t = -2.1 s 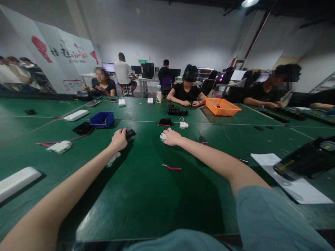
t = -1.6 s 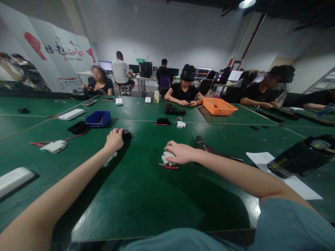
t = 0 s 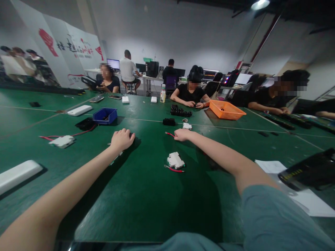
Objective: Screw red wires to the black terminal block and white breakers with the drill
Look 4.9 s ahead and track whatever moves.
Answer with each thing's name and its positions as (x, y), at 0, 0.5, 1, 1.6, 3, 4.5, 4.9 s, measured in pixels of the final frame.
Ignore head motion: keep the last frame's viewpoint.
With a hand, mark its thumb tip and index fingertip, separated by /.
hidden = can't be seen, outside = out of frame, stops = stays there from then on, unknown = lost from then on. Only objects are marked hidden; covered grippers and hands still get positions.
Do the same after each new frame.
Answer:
short red wire with ring terminal: (171, 135) (186, 165) stops
black terminal block: (169, 121) (169, 121) (167, 121) (176, 147) (194, 160) stops
left hand: (135, 134)/(130, 135) (135, 134)/(130, 136) (134, 134)/(130, 136) (134, 134)/(130, 136) (139, 137)/(132, 139) (114, 166)/(122, 151) (114, 166)/(121, 152)
right hand: (174, 139)/(177, 138) (185, 160)/(189, 161) (167, 122)/(168, 117) (180, 148)/(177, 144) (192, 161)/(194, 154) stops

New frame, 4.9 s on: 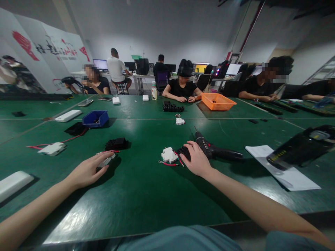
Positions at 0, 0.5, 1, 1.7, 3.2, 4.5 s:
white circuit breaker with green switch: (169, 155) (169, 155) (169, 155) (169, 155) (169, 156) (174, 168)
wired black terminal block and white breaker assembly: (113, 151) (114, 151) (124, 144) (162, 124) stops
left hand: (107, 167)/(114, 153) (108, 159)/(113, 155) (123, 145)/(124, 136) (162, 122)/(161, 119) (167, 162)/(167, 146) (174, 172)/(176, 155)
right hand: (182, 154)/(184, 146) (182, 154)/(183, 146) (182, 154)/(183, 147) (184, 159)/(181, 148) (186, 156)/(181, 149) (180, 175)/(175, 156)

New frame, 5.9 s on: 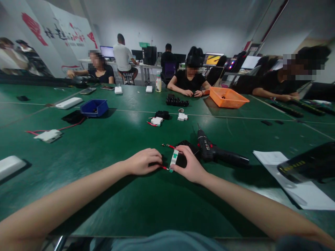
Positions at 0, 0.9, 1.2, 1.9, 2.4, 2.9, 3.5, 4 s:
white circuit breaker with green switch: (174, 160) (168, 157) (169, 156) (172, 154) (171, 155) (171, 155) (168, 154) (168, 152)
short red wire with ring terminal: (164, 167) (156, 160) (155, 157) (162, 161) (161, 163) (160, 162) (157, 158) (157, 156)
left hand: (159, 166)/(162, 165) (151, 162)/(154, 159) (152, 157)/(153, 157) (160, 162)/(158, 162) (158, 165)/(158, 164) (156, 164)/(158, 162) (154, 158)/(151, 159) (153, 157)/(152, 158)
right hand: (172, 166)/(174, 150) (166, 158)/(171, 149) (167, 157)/(174, 150) (173, 147)/(177, 145) (170, 150)/(176, 147) (169, 151)/(176, 147) (169, 155)/(169, 148) (169, 155)/(168, 151)

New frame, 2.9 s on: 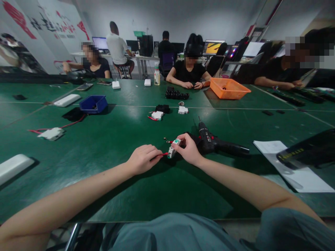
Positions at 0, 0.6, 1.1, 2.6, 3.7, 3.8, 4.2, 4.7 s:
white circuit breaker with green switch: (174, 148) (171, 147) (170, 146) (149, 140) (149, 139) (148, 137) (148, 136) (153, 138)
short red wire with ring terminal: (163, 155) (160, 151) (159, 149) (136, 143) hidden hidden hidden hidden
black and red cordless drill: (214, 142) (214, 142) (214, 142) (214, 142) (222, 136) (225, 138) (197, 157) (199, 158)
left hand: (160, 157)/(161, 155) (157, 152)/(154, 153) (156, 151)/(155, 152) (141, 145)/(142, 143) (140, 143)/(141, 142) (140, 142)/(140, 141) (141, 141)/(141, 140) (144, 143)/(144, 141)
right hand: (172, 145)/(178, 141) (171, 148)/(171, 142) (171, 148)/(170, 144) (218, 134)/(214, 125) (213, 145)/(212, 134) (209, 148)/(207, 136) (193, 168)/(183, 171) (190, 166)/(181, 169)

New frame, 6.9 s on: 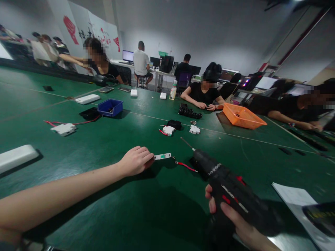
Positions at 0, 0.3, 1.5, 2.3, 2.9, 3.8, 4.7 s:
black and red cordless drill: (231, 195) (255, 192) (252, 176) (233, 164) (230, 158) (222, 161) (221, 161)
right hand: (219, 200)/(208, 190) (228, 190)/(228, 182) (236, 173)/(229, 168) (223, 171)/(221, 175) (231, 169)/(237, 158) (226, 170)/(229, 161) (229, 166)/(229, 159)

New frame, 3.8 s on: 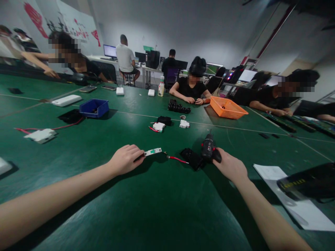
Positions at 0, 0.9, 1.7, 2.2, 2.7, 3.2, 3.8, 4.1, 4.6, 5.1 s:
short red wire with ring terminal: (177, 159) (177, 159) (177, 159) (173, 158) (164, 167) (168, 167) (165, 162) (168, 162) (174, 162) (173, 165)
black and red cordless drill: (210, 150) (209, 150) (207, 148) (215, 156) stops
right hand: (214, 158)/(216, 150) (216, 154)/(216, 148) (212, 149)/(213, 148) (172, 174)/(170, 163) (172, 184)/(164, 174) (177, 174)/(177, 175) (174, 168)/(176, 170) (176, 168)/(177, 170) (179, 172)/(181, 176) (177, 173)/(181, 178)

